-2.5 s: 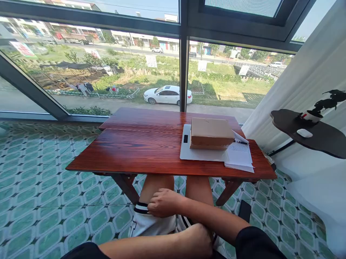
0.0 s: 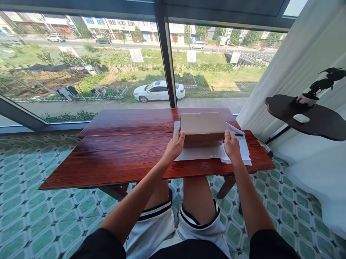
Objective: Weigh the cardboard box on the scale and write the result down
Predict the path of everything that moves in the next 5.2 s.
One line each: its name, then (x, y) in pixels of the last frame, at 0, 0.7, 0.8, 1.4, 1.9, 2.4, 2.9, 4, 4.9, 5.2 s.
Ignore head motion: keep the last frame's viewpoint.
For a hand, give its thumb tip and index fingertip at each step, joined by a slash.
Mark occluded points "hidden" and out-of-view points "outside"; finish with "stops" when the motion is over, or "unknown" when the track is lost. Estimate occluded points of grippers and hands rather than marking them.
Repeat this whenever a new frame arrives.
brown cardboard box: (203, 128) (203, 126) (202, 125) (181, 124) (151, 129) (138, 134) (138, 138) (137, 139) (129, 139) (129, 139)
left hand: (184, 131)/(181, 126) (183, 132)/(180, 125) (180, 130)/(178, 123) (154, 132)/(155, 123) (117, 141)/(123, 131) (105, 144)/(108, 139) (105, 146)/(110, 141) unknown
right hand: (227, 131)/(222, 131) (228, 129)/(222, 132) (227, 128)/(222, 132) (206, 127)/(202, 126) (172, 132)/(172, 128) (157, 136)/(158, 134) (155, 139)/(156, 141) (157, 144)/(162, 135) (203, 148)/(203, 150) (236, 137)/(235, 138)

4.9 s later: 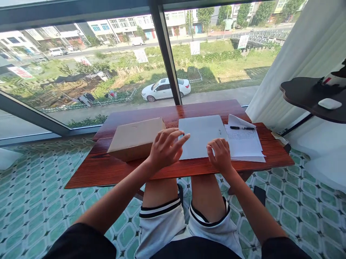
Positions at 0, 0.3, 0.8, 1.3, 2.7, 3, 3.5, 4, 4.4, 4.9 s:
black pen: (242, 128) (242, 128) (242, 127) (243, 130) (277, 131) (274, 130) stops
left hand: (178, 144)/(190, 135) (234, 163)/(247, 162) (252, 162)/(258, 157) (251, 165)/(250, 165) (253, 152)/(252, 153) (254, 153)/(256, 153) stops
right hand: (209, 146)/(209, 148) (245, 132)/(244, 133) (253, 130)/(251, 125) (251, 131)/(252, 130) (257, 128)/(258, 135) (253, 132)/(259, 138) stops

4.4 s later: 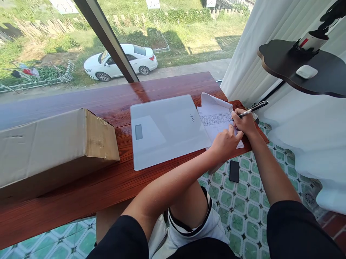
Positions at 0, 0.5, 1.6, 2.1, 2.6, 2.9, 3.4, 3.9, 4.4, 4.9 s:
black pen: (251, 110) (253, 109) (251, 110) (255, 109) (234, 115) (224, 111) (221, 113) (221, 116) stops
left hand: (232, 138)/(235, 135) (233, 138)/(235, 135) (234, 138)/(236, 135) (234, 139)/(237, 134) (238, 141)/(237, 140) (241, 144)/(236, 143) (230, 156)/(235, 152) (103, 185)/(109, 187) (58, 198)/(63, 200) (47, 202)/(48, 202)
right hand: (232, 113)/(235, 120) (233, 112)/(235, 120) (232, 113)/(235, 120) (234, 109)/(237, 118) (233, 111)/(233, 107) (233, 110)/(231, 107) (232, 111)/(227, 109) (235, 110)/(235, 111) unknown

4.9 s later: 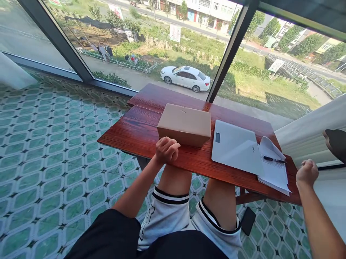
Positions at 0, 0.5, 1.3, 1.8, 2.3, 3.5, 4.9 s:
brown cardboard box: (185, 124) (185, 124) (183, 124) (181, 124) (180, 123) (183, 121) (254, 132)
left hand: (174, 146)/(179, 146) (154, 135)/(152, 130) (160, 126)/(158, 117) (157, 125)/(157, 121) (155, 125)/(155, 118) (158, 124)/(155, 115) (238, 135)/(226, 117)
right hand: (305, 157)/(301, 163) (230, 140)/(227, 141) (206, 138)/(206, 127) (198, 139)/(205, 128) (194, 140)/(203, 128) (201, 139)/(205, 128) (284, 146)/(276, 155)

